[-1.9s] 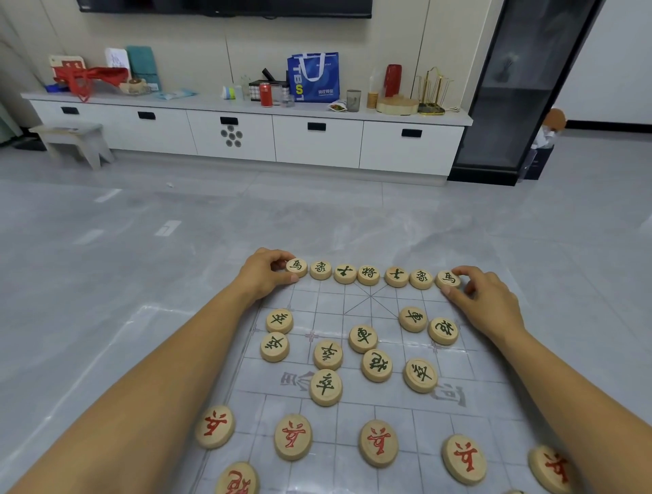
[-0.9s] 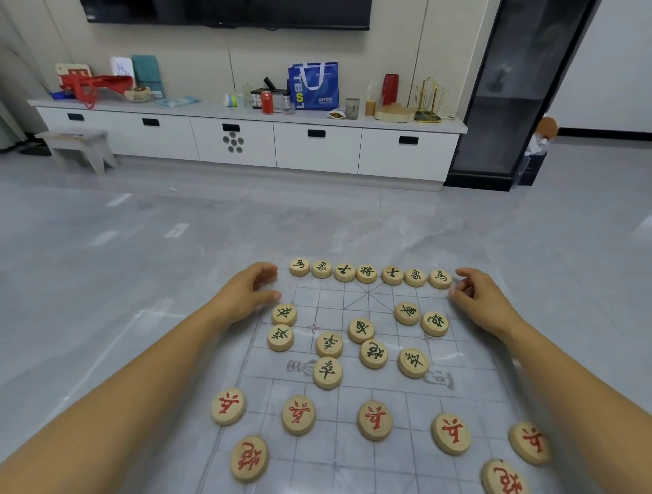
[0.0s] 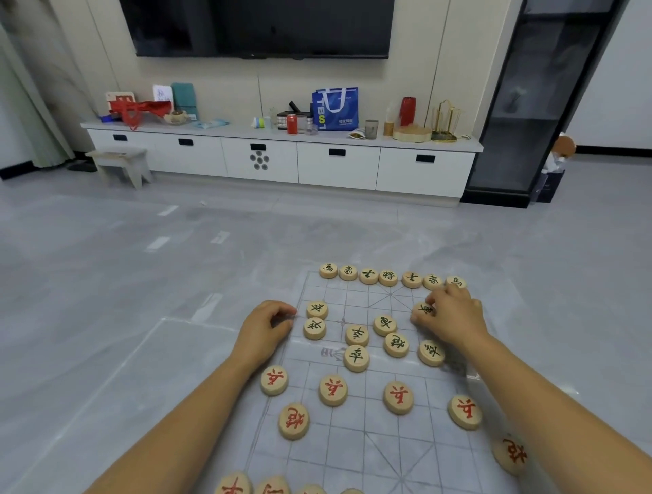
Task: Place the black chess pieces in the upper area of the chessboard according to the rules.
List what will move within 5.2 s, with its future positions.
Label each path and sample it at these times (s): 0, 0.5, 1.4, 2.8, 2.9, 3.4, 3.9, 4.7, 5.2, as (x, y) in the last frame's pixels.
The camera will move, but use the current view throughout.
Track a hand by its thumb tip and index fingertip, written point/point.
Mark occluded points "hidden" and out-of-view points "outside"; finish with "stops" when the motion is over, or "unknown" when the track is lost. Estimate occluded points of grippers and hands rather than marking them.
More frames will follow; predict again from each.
wooden chess piece, black chariot (車): (425, 310) (484, 318) (481, 335) (492, 279) (489, 281) (480, 285) stops
wooden chess piece, black chariot (車): (385, 325) (385, 325) (317, 294) (307, 268) stops
left hand: (290, 320)/(296, 311) (294, 319)/(296, 309) (320, 299)/(314, 273) (309, 270)/(301, 259) (309, 268)/(301, 259) (310, 268)/(300, 259) (310, 269)/(301, 259) (297, 283)/(289, 266) (297, 327)/(299, 316)
right hand: (412, 308)/(427, 296) (472, 322)/(479, 303) (469, 342)/(473, 322) (483, 280)/(497, 273) (480, 281)/(495, 276) (472, 287)/(486, 279) (472, 287)/(489, 281) (496, 281)/(498, 278) (436, 316)/(457, 316)

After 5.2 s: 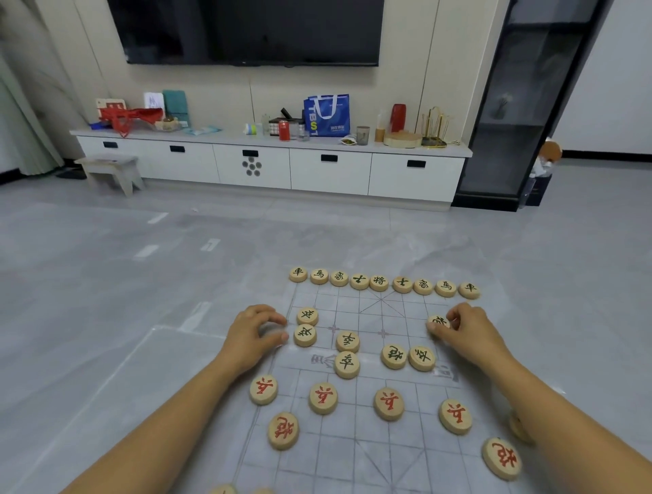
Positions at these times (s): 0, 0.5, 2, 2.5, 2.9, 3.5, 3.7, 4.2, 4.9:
wooden chess piece, black cannon (炮): (439, 324) (457, 336) (456, 337) (455, 335) (476, 316) (453, 315) stops
wooden chess piece, black cannon (炮): (394, 355) (394, 355) (348, 305) (332, 304) (306, 313) (291, 307) (312, 306) stops
left hand: (287, 334)/(289, 323) (299, 342)/(300, 314) (346, 311)/(343, 293) (322, 300)/(338, 291) (310, 317)/(317, 299) (296, 312)/(291, 297) (314, 310)/(310, 287) (323, 310)/(310, 296) (316, 312)/(312, 294)
right hand: (427, 321)/(447, 320) (445, 341)/(455, 328) (444, 347)/(457, 330) (445, 344)/(450, 330) (467, 318)/(471, 312) (448, 324)/(453, 308) (446, 324)/(457, 306) (447, 325)/(454, 308) (447, 322)/(452, 309)

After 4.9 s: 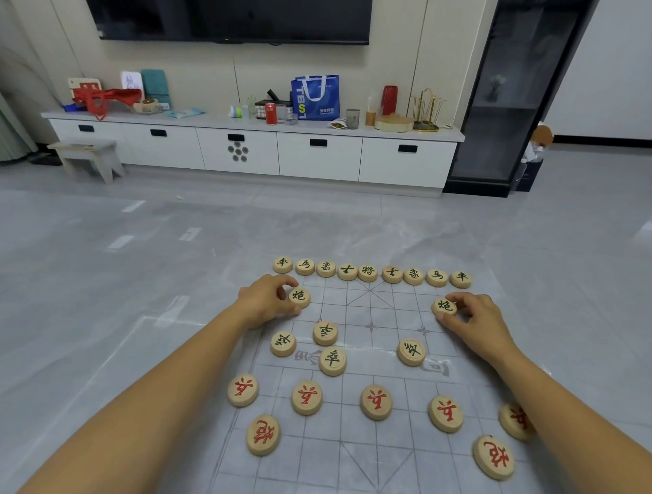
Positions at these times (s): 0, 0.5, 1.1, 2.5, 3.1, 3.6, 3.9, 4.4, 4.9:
wooden chess piece, black soldier (卒): (325, 333) (325, 333) (325, 333) (333, 325) (322, 323) stops
left hand: (302, 305)/(298, 286) (302, 302)/(298, 281) (257, 325)/(254, 299) (264, 327)/(257, 308) (268, 320)/(266, 298) (271, 319)/(266, 299) (271, 319)/(266, 299) (270, 318)/(267, 297) (267, 315)/(260, 295)
right hand: (437, 313)/(443, 299) (436, 313)/(443, 300) (462, 291)/(462, 284) (326, 329)/(327, 310) (314, 326)/(320, 311) (314, 322)/(328, 310) (313, 321)/(327, 307) (314, 321)/(327, 306) (357, 305)/(357, 297)

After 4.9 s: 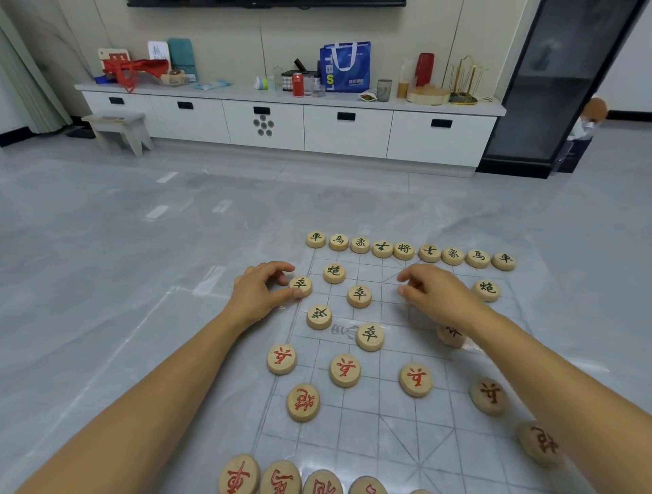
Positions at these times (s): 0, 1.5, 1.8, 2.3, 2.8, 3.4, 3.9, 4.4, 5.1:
wooden chess piece, black soldier (卒): (319, 317) (319, 317) (319, 317) (319, 317) (319, 317) (319, 317) (319, 317) (319, 317) (391, 315)
wooden chess piece, black soldier (卒): (370, 336) (407, 319) (411, 315) (412, 301) (410, 297) (412, 298) stops
wooden chess piece, black soldier (卒): (451, 334) (528, 326) (525, 327) (525, 323) (542, 311) (523, 315) stops
left hand: (303, 288)/(296, 268) (396, 307)/(414, 292) (421, 319)/(401, 292) (428, 306)/(403, 282) (409, 302)/(408, 283) (410, 304)/(409, 280) (411, 302)/(411, 281) (314, 281)/(313, 271) (392, 319)/(399, 303)
right hand: (397, 282)/(395, 275) (518, 331)/(526, 309) (519, 334)/(523, 305) (516, 329)/(526, 308) (539, 313)/(546, 295) (519, 318)/(523, 298) (521, 320)/(522, 299) stops

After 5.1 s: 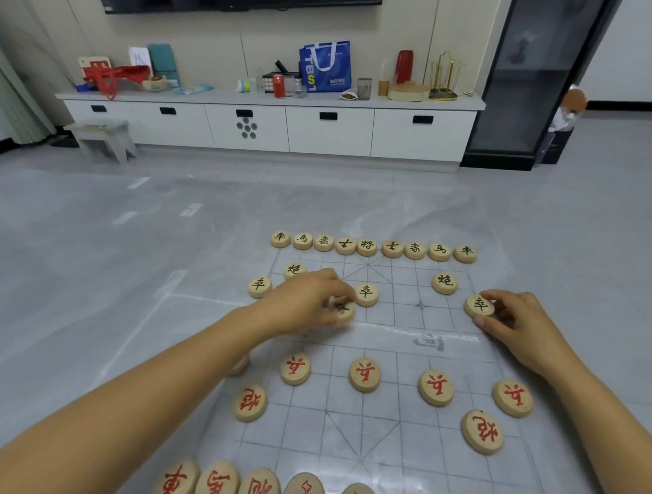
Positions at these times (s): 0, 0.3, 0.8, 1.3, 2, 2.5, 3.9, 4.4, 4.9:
wooden chess piece, black soldier (卒): (342, 311) (414, 308) (421, 304) stops
left hand: (343, 315)/(352, 299) (404, 301)/(428, 289) (426, 306)/(420, 287) (426, 303)/(423, 283) (426, 303)/(423, 283) (426, 304)/(423, 281) (263, 298)/(261, 270) stops

